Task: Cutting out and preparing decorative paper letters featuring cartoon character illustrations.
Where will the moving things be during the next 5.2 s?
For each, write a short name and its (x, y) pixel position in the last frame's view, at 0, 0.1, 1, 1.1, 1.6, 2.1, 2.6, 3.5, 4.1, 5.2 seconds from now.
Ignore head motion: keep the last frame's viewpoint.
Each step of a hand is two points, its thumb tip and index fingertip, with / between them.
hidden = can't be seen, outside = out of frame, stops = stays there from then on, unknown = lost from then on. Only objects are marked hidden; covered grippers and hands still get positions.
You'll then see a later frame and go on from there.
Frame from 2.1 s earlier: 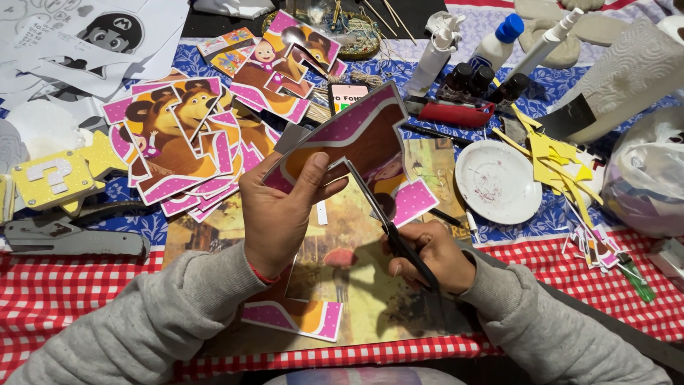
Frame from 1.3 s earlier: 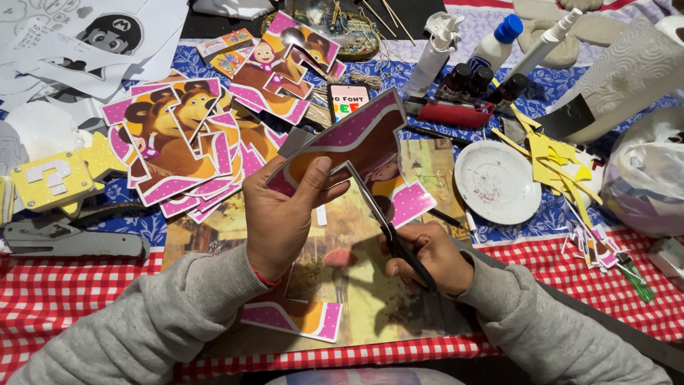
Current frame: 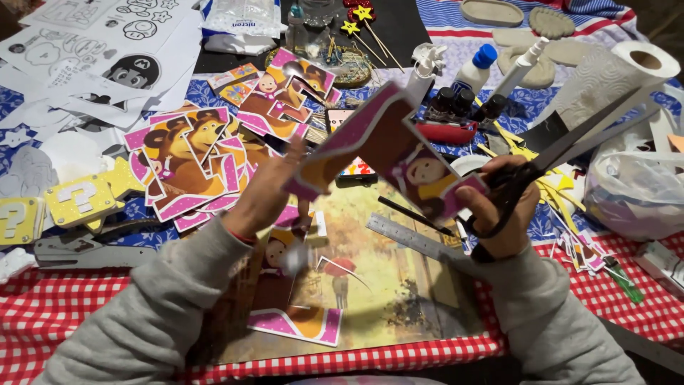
black-handled scissors: (529, 171) (538, 162) (456, 171) (455, 174) (424, 205) (382, 235) stops
pink paper letter L with cartoon girl: (401, 155) (386, 185) (361, 168) (359, 161) (324, 166) (295, 137) (298, 141) (303, 143) (303, 144) (299, 140)
left hand: (281, 137)/(316, 174) (288, 138)/(312, 186) (304, 145)/(316, 152) (264, 122)/(331, 134) (344, 183)/(343, 160) (312, 153)/(312, 140) (314, 156)/(315, 145) (319, 159)/(319, 150) (319, 160)/(319, 154) (314, 154)/(314, 144)
right hand: (462, 189)/(487, 169) (468, 185)/(494, 167) (422, 204)/(432, 180) (418, 202)/(431, 182) (395, 238)/(401, 211) (389, 273)/(374, 255) (396, 268)/(376, 252) (385, 265)/(376, 250) (385, 264)/(376, 250) (382, 266)/(383, 253)

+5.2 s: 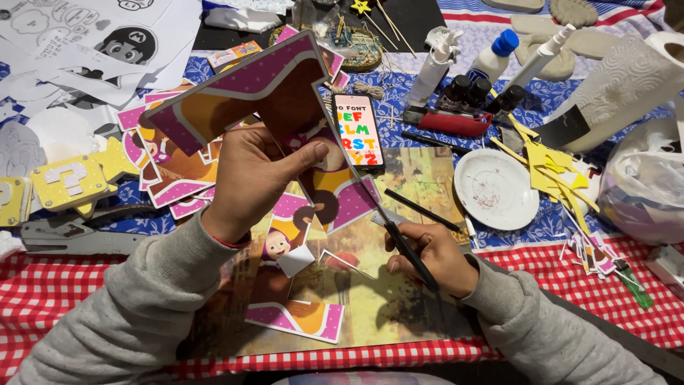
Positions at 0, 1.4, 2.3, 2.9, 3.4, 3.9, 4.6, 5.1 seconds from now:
black-handled scissors: (392, 230) (397, 232) (397, 234) (407, 251) (413, 261) stops
pink paper letter L with cartoon girl: (303, 130) (316, 139) (320, 144) (330, 157) (335, 162) (341, 170) (346, 179) (352, 187)
left hand: (320, 147)/(321, 136) (330, 157)/(331, 150) (335, 161)/(337, 154) (346, 175)/(346, 168) (347, 181)/(349, 174) (354, 189)/(360, 182) (359, 199)/(360, 196) (364, 207)/(365, 205)

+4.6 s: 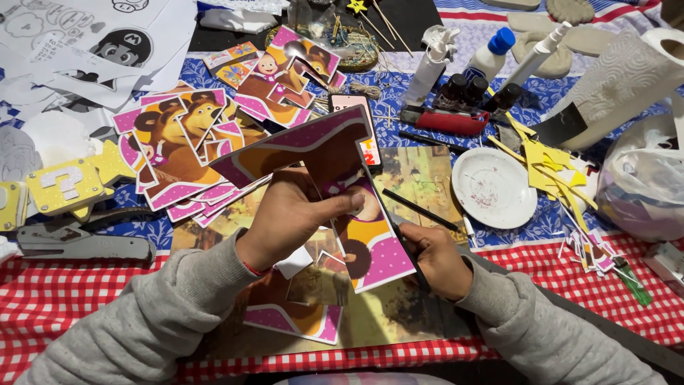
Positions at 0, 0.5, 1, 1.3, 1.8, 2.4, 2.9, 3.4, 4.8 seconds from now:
black-handled scissors: (416, 267) (414, 262) (412, 258) (412, 258) (414, 259) (412, 257) (413, 256) (417, 213) (282, 186)
pink paper letter L with cartoon girl: (344, 180) (350, 187) (353, 196) (358, 202) (365, 210) (366, 213) (376, 225) (366, 216) (211, 293)
left hand: (357, 199)/(358, 197) (363, 208)/(364, 205) (370, 213)/(367, 211) (372, 220)/(373, 216) (381, 229)/(379, 228) (383, 232)/(375, 236) (390, 244)/(383, 245) (383, 231)/(386, 226) (210, 293)/(202, 287)
right hand: (385, 260)/(389, 248) (384, 264)/(381, 244) (382, 265)/(379, 238) (382, 267)/(375, 230) (383, 266)/(377, 233) (380, 264)/(375, 231) (382, 266)/(376, 232) (399, 227)/(399, 225) (309, 211)/(306, 182)

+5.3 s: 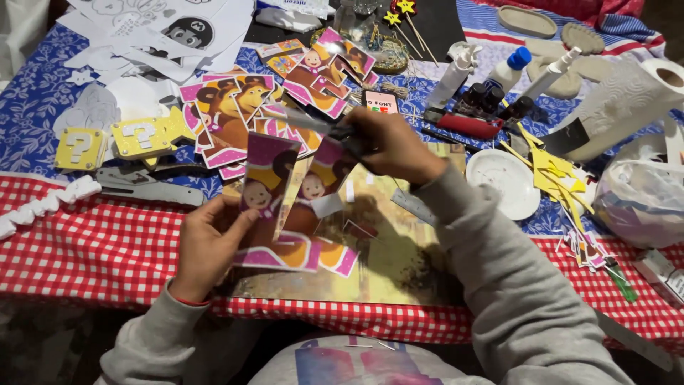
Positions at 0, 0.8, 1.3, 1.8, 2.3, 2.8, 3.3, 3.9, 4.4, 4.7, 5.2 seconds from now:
black-handled scissors: (337, 132) (441, 90) (462, 93) (409, 240) (411, 236) (411, 233) (411, 233) (410, 234) (413, 243) (461, 245) (468, 232)
pink paper letter L with cartoon girl: (260, 216) (361, 188) (336, 165) (305, 160) (310, 167) (312, 168) (311, 169) (310, 167) (311, 167) (276, 161) (203, 181)
left hand: (258, 215)/(255, 209) (350, 223)/(347, 177) (342, 202)/(349, 195) (325, 195)/(330, 181) (330, 200)/(335, 187) (332, 202)/(338, 187) (332, 202)/(337, 189) (331, 201)/(337, 190) (331, 203)/(338, 198) (300, 195)/(305, 194) (224, 215)/(222, 210)
right hand: (352, 160)/(344, 127) (410, 97)/(427, 71) (436, 95)/(452, 79) (418, 278)/(384, 253) (416, 271)/(387, 253) (417, 268)/(386, 252) (417, 267)/(387, 251) (406, 265)/(390, 259) (397, 271)/(394, 265) (444, 271)/(467, 242) (472, 242)/(474, 218)

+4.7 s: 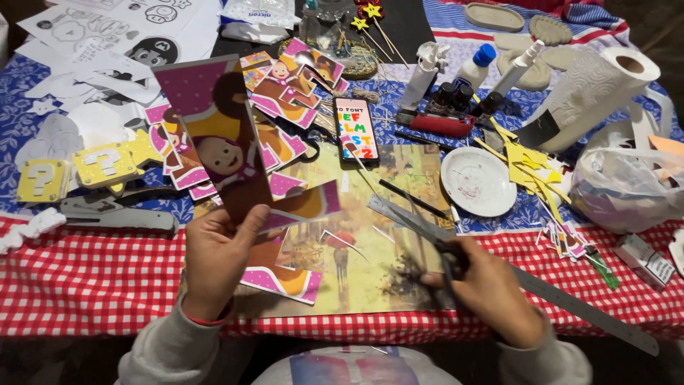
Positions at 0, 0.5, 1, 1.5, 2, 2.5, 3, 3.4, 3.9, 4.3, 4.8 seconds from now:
black-handled scissors: (440, 246) (445, 233) hidden hidden hidden hidden hidden hidden hidden (411, 219) (411, 219)
pink paper letter L with cartoon girl: (235, 178) (164, 203) (233, 214) (255, 209) (251, 220) (249, 225) (257, 237) (263, 237) (223, 226) (225, 198) (241, 128)
pink paper letter L with cartoon girl: (265, 251) (265, 251) (261, 226) (231, 215) (211, 234) (212, 242) (218, 256) (230, 256) (193, 243) (205, 187) (178, 153)
left hand: (263, 210)/(269, 208) (189, 236)/(188, 230) (239, 248)/(242, 243) (254, 236)/(244, 218) (268, 240)/(263, 220) (272, 242)/(270, 224) (282, 243)/(286, 225) (285, 245)/(293, 225) (263, 243)/(274, 221) (268, 219)/(276, 201) (232, 190)/(235, 178)
right hand: (423, 274)/(446, 242) (449, 242)/(451, 218) (290, 190)/(292, 159) (279, 137)/(269, 140) (251, 203)/(234, 190) (255, 210)/(235, 196) (280, 224)/(237, 212) (292, 226)/(251, 215) (309, 223)/(307, 197) (300, 212)/(302, 163) (341, 134)/(334, 130)

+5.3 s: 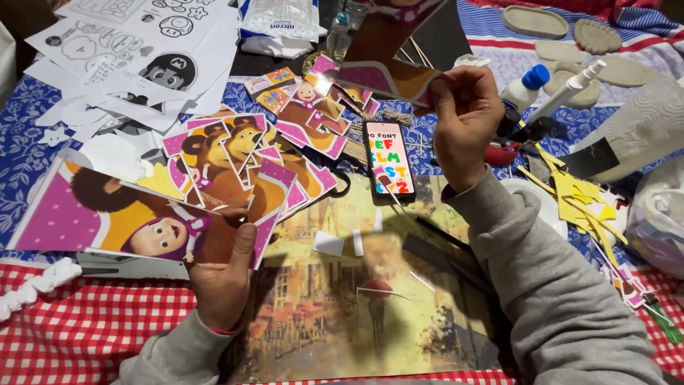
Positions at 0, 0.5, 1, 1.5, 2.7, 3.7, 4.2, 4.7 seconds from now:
pink paper letter L with cartoon girl: (387, 24) (314, 107) (306, 127) stops
pink paper letter L with cartoon girl: (195, 237) (172, 233) (230, 211) (352, 99) (356, 139) (352, 152) (353, 155) (353, 164)
pink paper letter with cartoon bears: (214, 166) (214, 166) (214, 166) (227, 185) (240, 173) (251, 171) (250, 174) (239, 173)
left hand: (249, 230)/(244, 214) (226, 214)/(215, 202) (265, 216)/(268, 209) (250, 218)/(242, 182) (244, 184)/(244, 173) (250, 195)/(251, 174) (235, 217)/(254, 175) (252, 206)/(252, 199)
right hand: (434, 81)/(446, 79) (354, 131)/(363, 125) (314, 180)/(313, 169) (428, 130)/(428, 120) (428, 153)/(429, 147) (424, 164)/(424, 155) (423, 165)/(423, 158) (424, 170)/(421, 162)

